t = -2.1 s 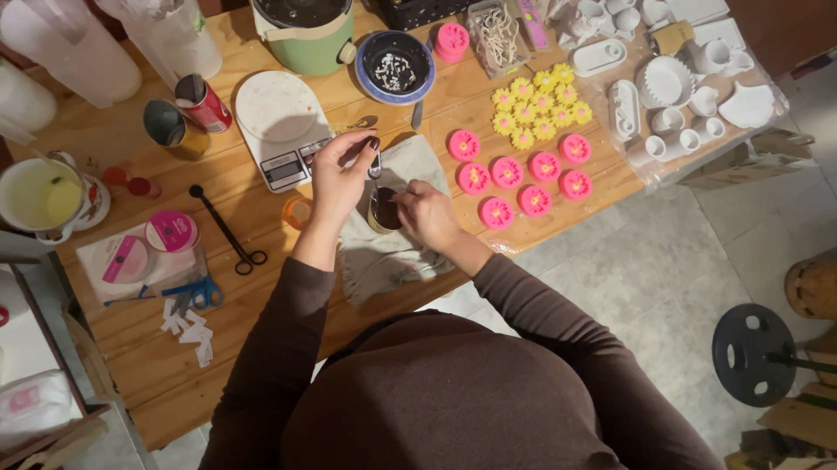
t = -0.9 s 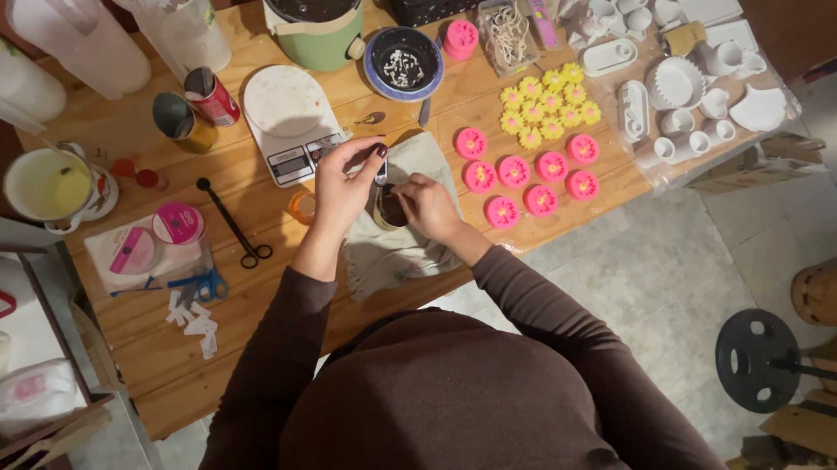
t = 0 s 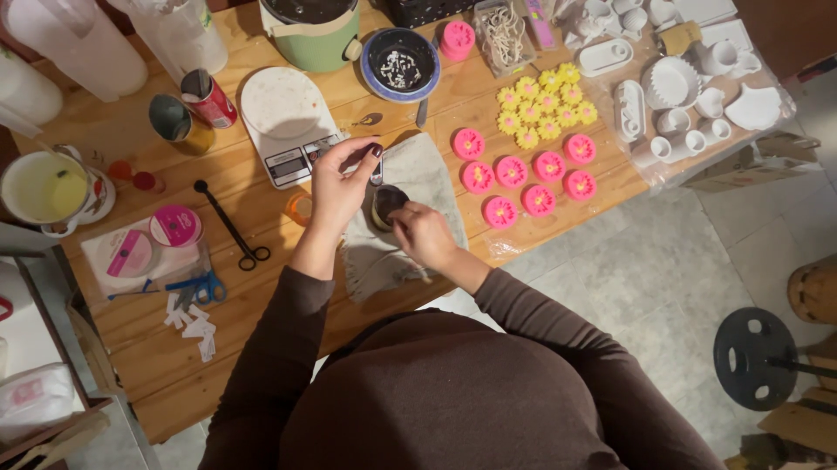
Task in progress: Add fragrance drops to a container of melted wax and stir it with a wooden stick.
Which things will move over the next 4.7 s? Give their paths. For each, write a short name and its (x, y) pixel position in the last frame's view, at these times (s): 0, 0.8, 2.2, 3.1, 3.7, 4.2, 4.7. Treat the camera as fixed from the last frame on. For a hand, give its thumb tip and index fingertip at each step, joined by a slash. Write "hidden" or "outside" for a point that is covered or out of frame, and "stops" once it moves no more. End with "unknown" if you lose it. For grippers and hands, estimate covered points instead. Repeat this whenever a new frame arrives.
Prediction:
wooden stirring stick: (388, 219) (400, 199) (395, 211) (392, 218) (400, 203) stops
right hand: (397, 223)/(393, 216) (408, 212)/(404, 200) (403, 222)/(399, 211) (400, 226)/(395, 215) (407, 218)/(402, 205) stops

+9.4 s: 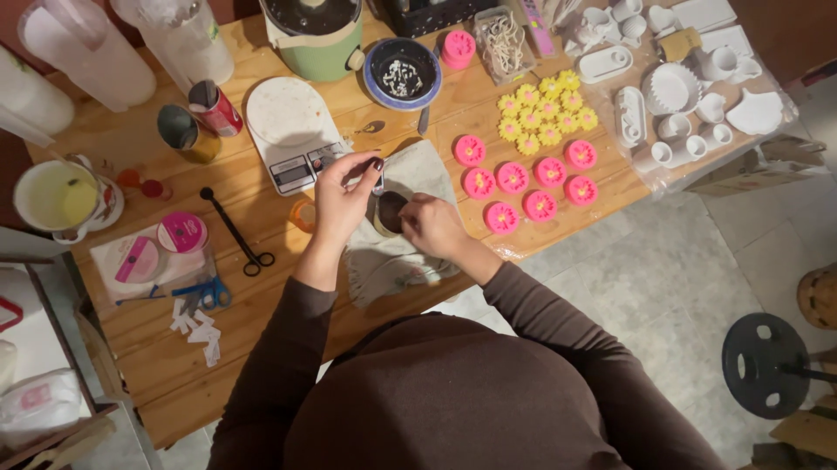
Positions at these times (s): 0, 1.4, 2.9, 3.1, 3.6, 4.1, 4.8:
slim white probe thermometer: (378, 180) (392, 187) (395, 185) (395, 185) (394, 188) (392, 193) (382, 189)
left hand: (379, 166)/(377, 153) (390, 176)/(391, 163) (393, 172)/(395, 160) (394, 174)/(397, 162) (392, 178)/(393, 163) (389, 182)/(392, 169) (380, 179)/(383, 165)

